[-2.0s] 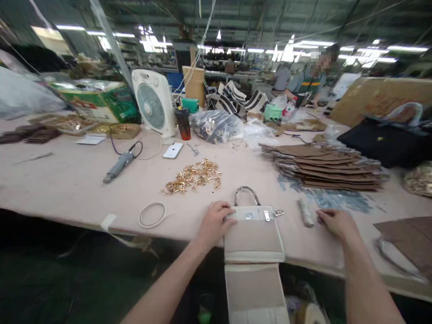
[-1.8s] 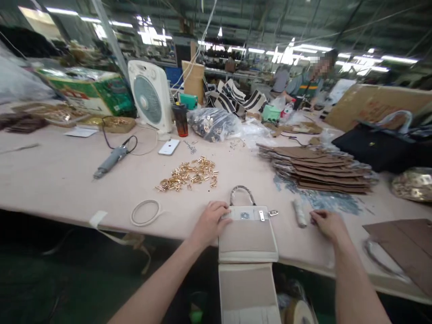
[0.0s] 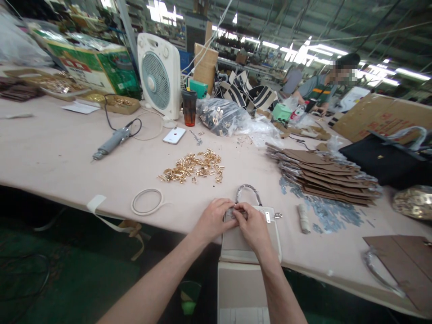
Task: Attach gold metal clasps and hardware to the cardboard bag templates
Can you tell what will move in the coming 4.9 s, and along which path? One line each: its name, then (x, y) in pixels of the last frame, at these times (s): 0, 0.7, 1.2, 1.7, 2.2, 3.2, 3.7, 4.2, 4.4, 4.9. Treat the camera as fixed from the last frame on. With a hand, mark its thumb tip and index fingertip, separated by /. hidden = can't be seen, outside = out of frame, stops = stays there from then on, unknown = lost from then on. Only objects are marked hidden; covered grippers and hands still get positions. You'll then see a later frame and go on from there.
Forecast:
tape-wrapped pressing tool: (303, 218) (303, 218) (303, 218) (303, 218) (303, 218) (309, 213) (288, 223) (280, 220) (278, 218) (274, 209)
left hand: (236, 221)/(238, 206) (235, 220)/(237, 206) (236, 222)/(238, 206) (237, 221)/(238, 206) (245, 222)/(254, 212) (270, 234)/(270, 219) (270, 233)/(271, 218) (269, 233)/(270, 219) (270, 234)/(269, 219) (268, 234)/(264, 208)
right hand: (236, 212)/(232, 210) (236, 213)/(234, 211) (236, 214)/(234, 212) (235, 213)/(232, 210) (285, 222)/(282, 218) (313, 210)/(313, 205) (315, 216)/(303, 226) (302, 216)/(291, 224) (299, 213)/(288, 222) (286, 192)/(278, 204)

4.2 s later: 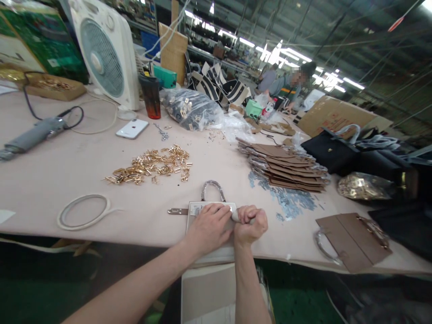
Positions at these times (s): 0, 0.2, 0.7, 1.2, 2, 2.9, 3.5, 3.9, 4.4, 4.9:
tape-wrapped pressing tool: (243, 216) (241, 214) (237, 205) (237, 202) (243, 208) (236, 216) (225, 216) (219, 208) (229, 204) (218, 206)
left hand: (232, 230)/(234, 216) (232, 231)/(233, 216) (231, 232)/(228, 206) (233, 232)/(227, 207) (233, 233)/(227, 206) (214, 217)/(219, 212) (213, 214)/(216, 211) (211, 216)/(214, 213) (212, 218)/(215, 210) (212, 217)/(216, 214)
right hand: (260, 210)/(251, 220) (258, 208)/(248, 218) (247, 187)/(240, 201) (244, 178)/(240, 190) (252, 193)/(247, 207) (261, 206)/(248, 219) (245, 209)/(234, 219) (231, 188)/(223, 201) (242, 182)/(234, 195) (226, 181)/(222, 195)

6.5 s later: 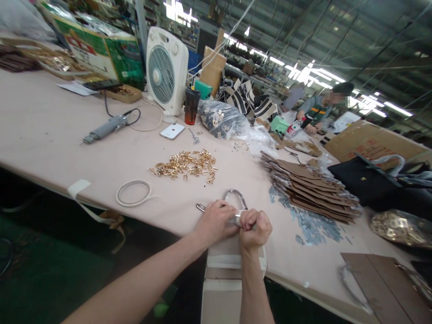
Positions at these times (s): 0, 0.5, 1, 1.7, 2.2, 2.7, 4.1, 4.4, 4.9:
tape-wrapped pressing tool: (244, 221) (241, 215) (240, 210) (240, 213) (241, 215) (254, 217) (223, 226) (220, 222) (224, 211)
left hand: (239, 228)/(239, 218) (238, 228)/(238, 218) (240, 228)/(238, 215) (240, 226)/(238, 218) (240, 229)/(237, 220) (235, 234)/(238, 209) (218, 217)/(221, 211) (217, 215)/(221, 211) (221, 230)/(220, 214)
right hand: (260, 214)/(253, 227) (254, 197)/(247, 210) (250, 188)/(244, 201) (248, 196)/(243, 210) (253, 202)/(247, 217) (276, 209)/(266, 219) (245, 223)/(234, 233) (236, 213)/(227, 225) (243, 190)/(235, 202)

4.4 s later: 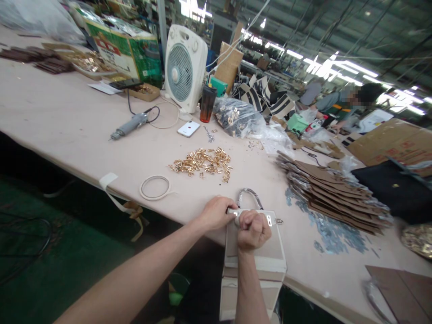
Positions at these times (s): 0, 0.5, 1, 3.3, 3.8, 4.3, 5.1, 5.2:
tape-wrapped pressing tool: (242, 222) (246, 211) (244, 212) (299, 233) stops
strip of white tape: (108, 179) (108, 179) (108, 179) (95, 184) (229, 246) (247, 257) (255, 262) (256, 262)
left hand: (234, 214)/(238, 211) (238, 230)/(237, 213) (238, 231)/(238, 215) (93, 182)/(94, 189) (223, 247)/(220, 251) (247, 258)/(251, 261) (255, 260)/(258, 268) (255, 260)/(258, 268)
right hand: (258, 214)/(248, 226) (264, 192)/(255, 203) (260, 193)/(251, 209) unknown

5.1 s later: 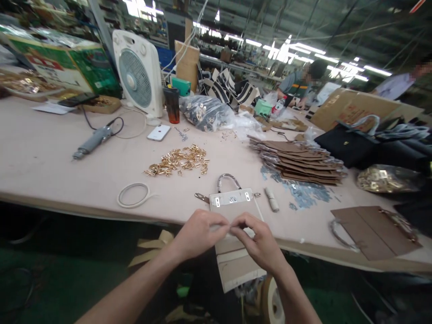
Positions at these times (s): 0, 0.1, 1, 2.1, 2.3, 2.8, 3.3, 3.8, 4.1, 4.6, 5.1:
strip of white tape: (229, 229) (231, 228) (225, 218) (222, 217) (224, 218) (220, 219) (224, 218) (222, 224) (222, 224) (222, 223) (217, 210)
left hand: (228, 226)/(233, 232) (228, 226)/(233, 232) (227, 214)/(230, 220) (224, 220)/(226, 197) (217, 227)/(227, 198) (219, 225)/(228, 205) (223, 219)/(222, 228) (223, 219)/(226, 226) (223, 219)/(225, 225) (224, 219)/(226, 225) (219, 210)/(223, 216)
right hand: (234, 228)/(233, 231) (234, 226)/(234, 230) (248, 193)/(249, 197) (251, 185)/(250, 182) (235, 210)/(231, 201) (227, 218)/(222, 219) (228, 223)/(224, 225) (239, 195)/(237, 198) (233, 195)/(231, 199) (232, 195)/(230, 189) (236, 189)/(233, 187)

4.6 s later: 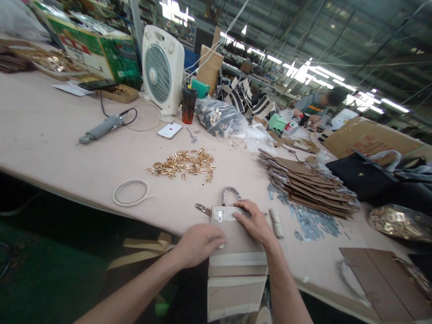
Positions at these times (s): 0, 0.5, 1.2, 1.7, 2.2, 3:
strip of white tape: (221, 245) (219, 230) (217, 235) (215, 241) (225, 217) (219, 216)
left hand: (224, 241)/(225, 247) (221, 231)/(224, 237) (220, 238)/(225, 218) (219, 238)/(218, 243) (217, 243)/(219, 249) (217, 241)/(215, 247)
right hand: (236, 213)/(235, 205) (241, 207)/(238, 204) (222, 239)/(216, 233) (221, 239)/(216, 241) (229, 217)/(226, 218) (223, 215)/(220, 216)

